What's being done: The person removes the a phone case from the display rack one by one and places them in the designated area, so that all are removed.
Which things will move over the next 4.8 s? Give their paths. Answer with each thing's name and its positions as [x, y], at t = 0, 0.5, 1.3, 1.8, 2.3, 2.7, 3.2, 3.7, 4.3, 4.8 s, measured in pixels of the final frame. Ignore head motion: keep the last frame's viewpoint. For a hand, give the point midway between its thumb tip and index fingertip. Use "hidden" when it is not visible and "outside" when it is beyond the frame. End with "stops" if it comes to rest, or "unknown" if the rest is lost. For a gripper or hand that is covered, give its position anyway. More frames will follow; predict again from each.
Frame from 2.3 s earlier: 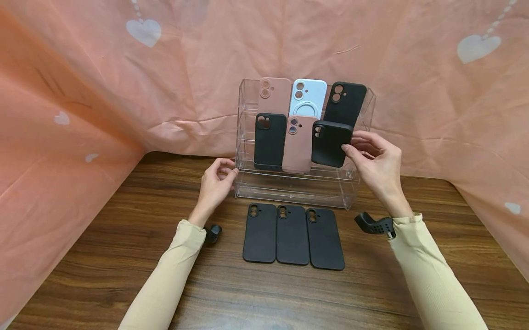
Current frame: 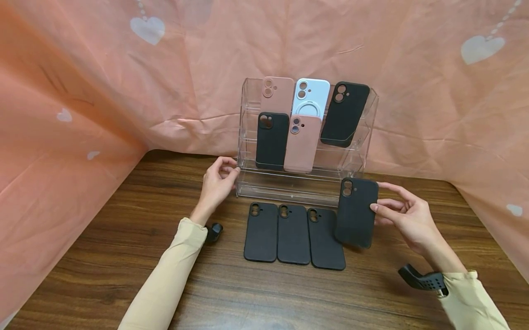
black phone case: [356, 213] [366, 226] [364, 237] [360, 241] [357, 241] stops
right hand: [379, 196] [389, 208] [380, 216] [372, 220] [369, 223] [366, 226] [369, 224] [379, 207] [379, 182] [369, 167]

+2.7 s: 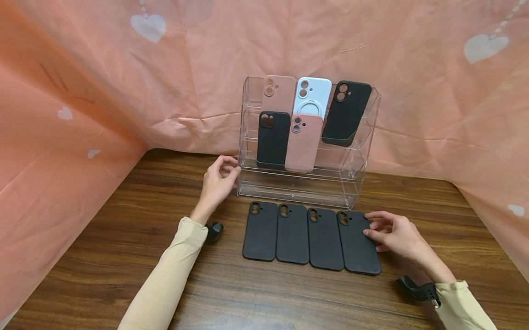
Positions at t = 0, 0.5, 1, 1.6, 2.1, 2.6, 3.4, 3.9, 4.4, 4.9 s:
right hand: [368, 225] [370, 224] [381, 207] [381, 182] [370, 167] [358, 154] [336, 142] [328, 138] [325, 140] [324, 141]

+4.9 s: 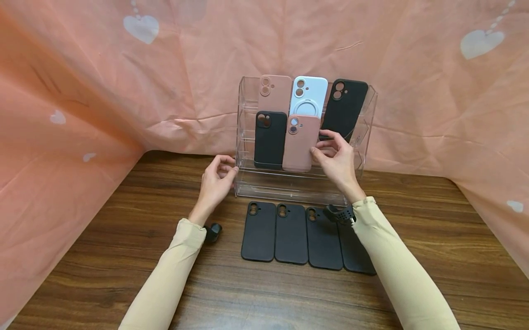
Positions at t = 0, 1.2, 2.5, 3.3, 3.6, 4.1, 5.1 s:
pink phone case: [301, 144] [314, 135] [337, 162] [358, 182] [367, 187] [380, 198] [398, 223]
right hand: [321, 140] [335, 130] [359, 155] [382, 174] [392, 180] [406, 192] [421, 215]

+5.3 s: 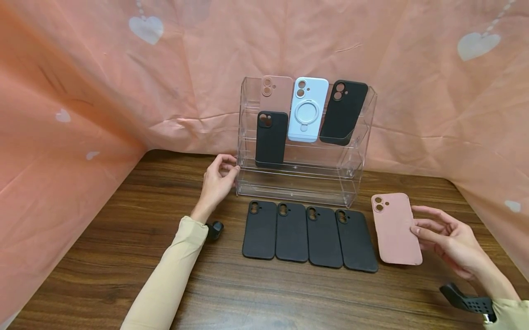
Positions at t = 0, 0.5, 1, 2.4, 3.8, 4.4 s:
pink phone case: [396, 228] [395, 236] [392, 240] [390, 245] [384, 251] [384, 251]
right hand: [418, 220] [414, 227] [409, 230] [398, 239] [391, 183] [367, 158]

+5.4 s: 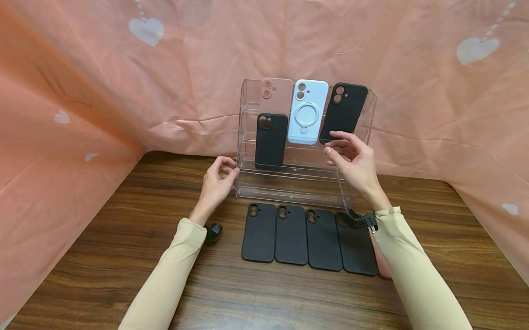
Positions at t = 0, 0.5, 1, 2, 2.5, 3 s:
right hand: [334, 142] [316, 137] [303, 133] [292, 130] stops

